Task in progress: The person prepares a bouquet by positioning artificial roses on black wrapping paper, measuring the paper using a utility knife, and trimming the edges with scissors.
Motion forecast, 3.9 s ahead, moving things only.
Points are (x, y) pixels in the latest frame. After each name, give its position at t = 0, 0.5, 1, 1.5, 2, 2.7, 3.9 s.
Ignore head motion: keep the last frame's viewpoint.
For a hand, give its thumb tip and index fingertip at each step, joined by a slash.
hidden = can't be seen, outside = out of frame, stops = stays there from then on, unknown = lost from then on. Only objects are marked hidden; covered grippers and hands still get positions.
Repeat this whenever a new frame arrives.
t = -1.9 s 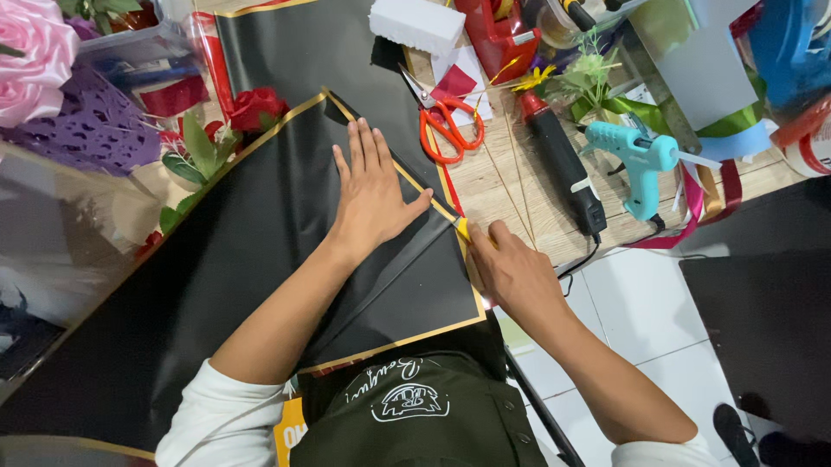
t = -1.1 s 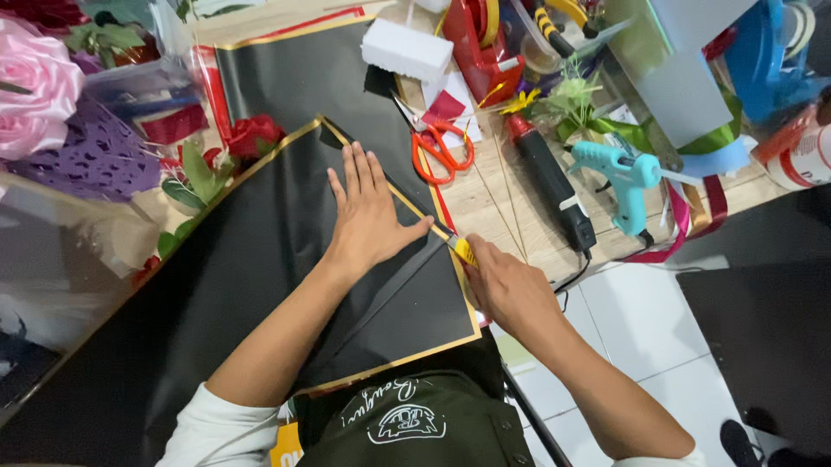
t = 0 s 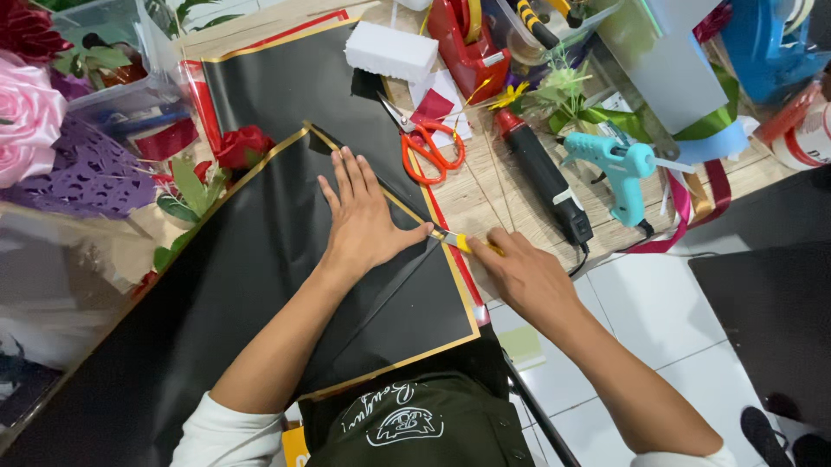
yellow and blue utility knife: (473, 245) (473, 241) (470, 239) (469, 240) (467, 238) (439, 213) (416, 191)
left hand: (434, 232)/(363, 157) (436, 233)/(363, 156) (440, 233)/(363, 156) (447, 238)/(364, 158) (449, 246)/(364, 159) (446, 246)/(363, 159) (371, 175)/(344, 152)
right hand: (487, 268)/(471, 238) (486, 263)/(471, 236) (483, 258)/(468, 233) (479, 262)/(465, 233) (476, 261)/(464, 232) (451, 233)/(438, 208) (428, 201)/(415, 189)

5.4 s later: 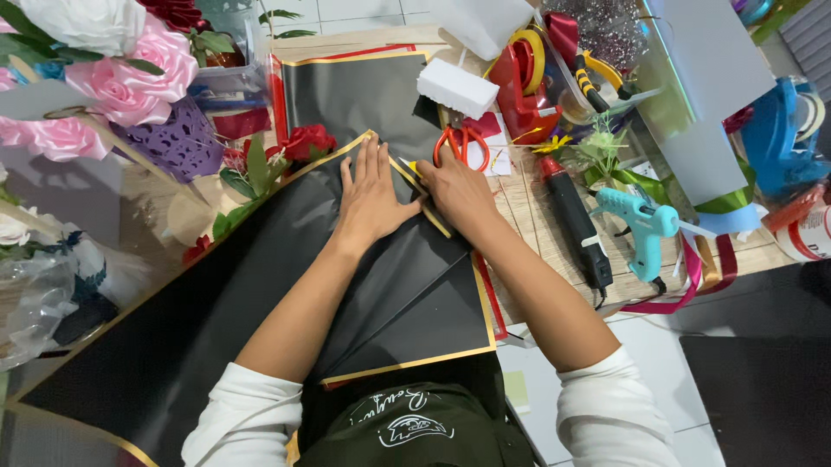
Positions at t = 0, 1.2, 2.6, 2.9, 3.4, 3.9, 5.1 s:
black gold-edged wrapping paper: (273, 292) (271, 295) (270, 299) (277, 291) (280, 284) (312, 280) (331, 247)
yellow and blue utility knife: (419, 171) (411, 160) (393, 141) (407, 127) (467, 143) (475, 144) (471, 151)
narrow black and gold paper strip: (428, 214) (403, 185) (403, 182) (412, 183) (432, 201) (409, 177) (471, 168)
left hand: (419, 203)/(385, 146) (424, 205)/(382, 143) (424, 205)/(381, 144) (423, 202)/(394, 148) (415, 187)/(422, 162) (341, 154)/(332, 108) (320, 83)/(309, 75)
right hand: (424, 179)/(424, 174) (418, 168)/(411, 158) (397, 146)/(397, 143) (411, 136)/(409, 124) (461, 144)/(461, 152) (464, 167)/(462, 137) (468, 155)/(473, 137)

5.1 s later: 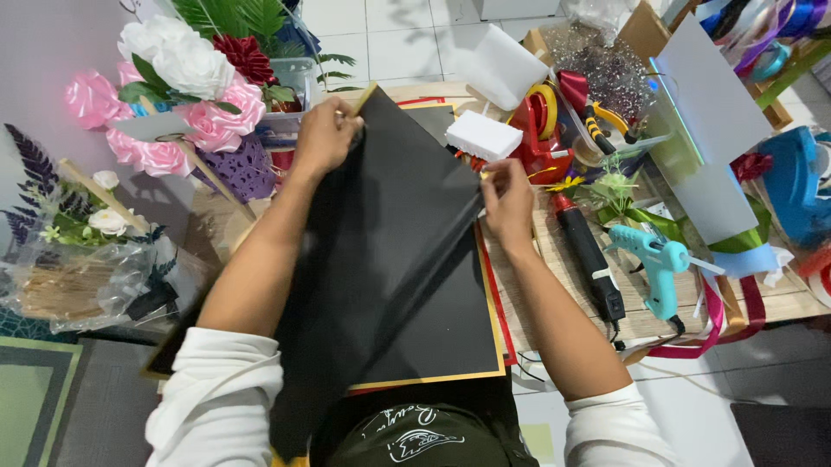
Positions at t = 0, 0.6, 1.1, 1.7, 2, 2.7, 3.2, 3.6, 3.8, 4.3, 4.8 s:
black gold-edged wrapping paper: (357, 259) (358, 284) (388, 266) (417, 253) (418, 263) (403, 254) (384, 265) (397, 265) (397, 263) (390, 262) (401, 224)
yellow and blue utility knife: (488, 182) (492, 203) stops
narrow black and gold paper strip: (486, 195) (512, 193) stops
left hand: (361, 121)/(352, 114) (398, 153)/(401, 160) (330, 129)/(336, 132) (292, 127)/(307, 122) (315, 183)/(299, 188) (311, 172)/(321, 175) (307, 161)/(342, 180) (316, 176)/(326, 179) (327, 181)/(318, 178) (333, 192)/(335, 184) (327, 190)/(329, 184)
right hand: (485, 184)/(489, 168) (404, 178)/(413, 169) (493, 142)/(489, 145) (551, 120)/(542, 130) (536, 156)/(537, 142) (545, 123)/(488, 120) (410, 203)/(403, 197) (396, 227)/(397, 200) (424, 204)/(431, 183) (445, 196)/(452, 190) (450, 168)/(456, 163)

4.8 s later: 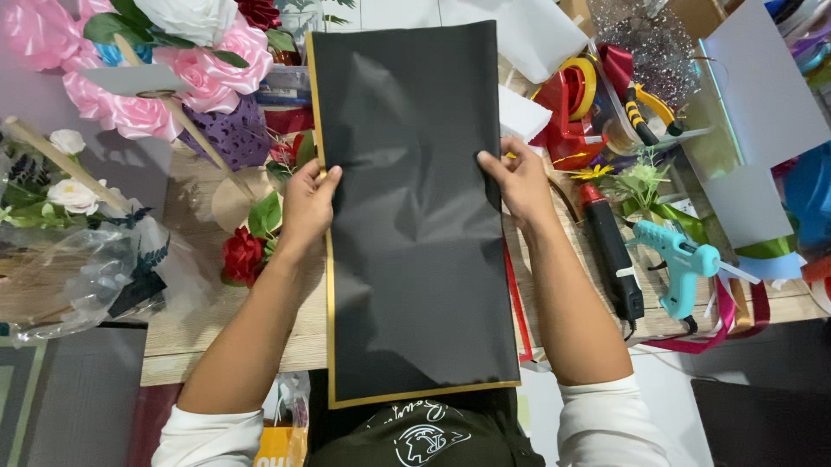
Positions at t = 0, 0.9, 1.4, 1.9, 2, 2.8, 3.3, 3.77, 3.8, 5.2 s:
black gold-edged wrapping paper: (415, 214) (435, 285) (602, 181) (463, 199) (471, 191) (452, 192) (410, 196) (401, 175) stops
red artificial rose sprig with leaves: (291, 150) (291, 150) (291, 150) (291, 150) (291, 150) (323, 166) (324, 157) (296, 140) stops
left hand: (331, 170)/(333, 163) (443, 209)/(443, 204) (402, 76)/(425, 69) outside (472, 56)/(495, 24) (361, 234)/(343, 227) (321, 209)/(315, 190) (435, 340)/(443, 318) (446, 353)/(457, 329) (441, 277)/(454, 294)
right hand: (476, 155)/(482, 150) (468, 137)/(441, 138) (815, 196)/outside (566, 252)/(574, 262) (564, 258)/(576, 265) (531, 241)/(538, 236) (482, 244)/(489, 234) (474, 240)/(475, 233) (475, 235)/(474, 229) (503, 195)/(513, 185)

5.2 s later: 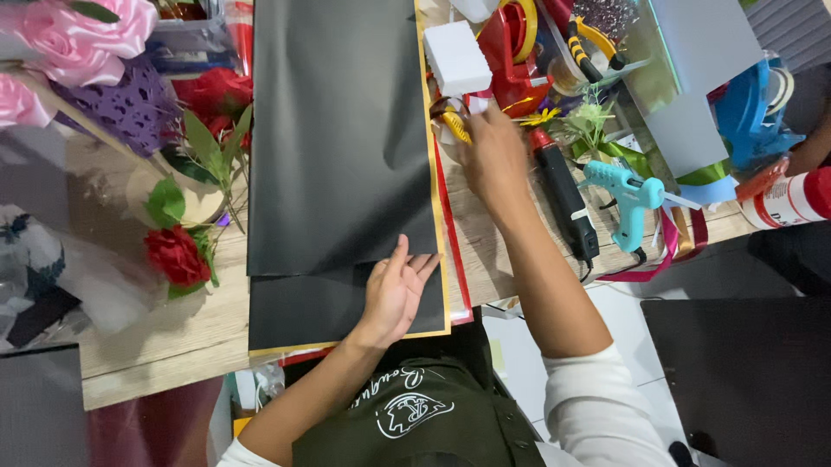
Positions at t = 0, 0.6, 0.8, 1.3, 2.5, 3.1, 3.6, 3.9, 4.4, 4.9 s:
black gold-edged wrapping paper: (344, 130) (336, 139) (334, 139) (335, 138) (341, 125) (337, 123) (342, 127) (338, 124) (354, 144) (358, 158)
red-handled scissors: (441, 106) (443, 102) (445, 99) (451, 87) (448, 217) (481, 218) (576, 161) (590, 240) (479, 323) (477, 314)
left hand: (403, 240)/(418, 256) (408, 239)/(391, 274) (407, 240)/(389, 280) (407, 241)/(394, 279) (404, 240)/(420, 237) (410, 235)/(422, 239) (409, 239)/(421, 246) (397, 243)/(404, 250) (428, 242)/(427, 245) (436, 260)/(439, 260)
right hand: (457, 146)/(466, 135) (460, 111)/(467, 111) (450, 101)/(455, 103) (482, 110)/(460, 78) (472, 213)/(469, 202) (482, 216)/(488, 193) (527, 137)/(538, 132) (559, 228)/(510, 225) (472, 318)/(461, 356) (456, 307)/(453, 345)

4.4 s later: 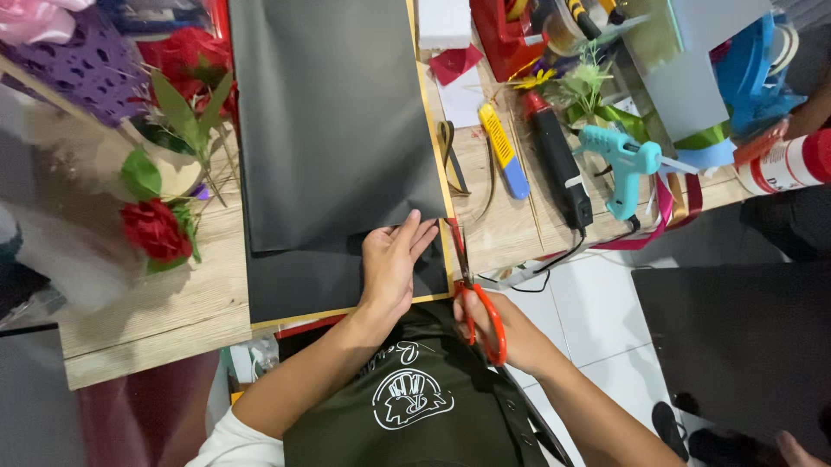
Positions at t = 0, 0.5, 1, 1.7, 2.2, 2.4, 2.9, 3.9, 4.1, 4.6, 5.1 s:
black gold-edged wrapping paper: (338, 110) (342, 126) (340, 127) (344, 128) (347, 129) (348, 129) (344, 136) (345, 146) (343, 148) (344, 149) (341, 158)
red-handled scissors: (471, 292) (469, 287) (465, 282) (467, 283) (471, 283) (474, 284) (478, 278) (475, 268) (474, 266) (480, 251) (473, 223)
left hand: (418, 214)/(418, 217) (427, 232)/(429, 232) (427, 233)/(430, 233) (451, 232)/(443, 231) (453, 234)/(448, 240) (457, 235)/(452, 242) (458, 246)/(454, 250) (455, 253)/(449, 260) (460, 268)/(453, 271) (469, 262)/(467, 271) (470, 266)/(470, 282)
right hand: (464, 288)/(454, 327) (447, 279)/(446, 317) (444, 277)/(448, 314) (447, 280)/(459, 319) (449, 283)/(464, 323) (449, 280)/(466, 323) (455, 272)/(467, 315) (457, 257)/(473, 302) (458, 253)/(472, 300) (461, 235)/(476, 276) (448, 202)/(465, 244)

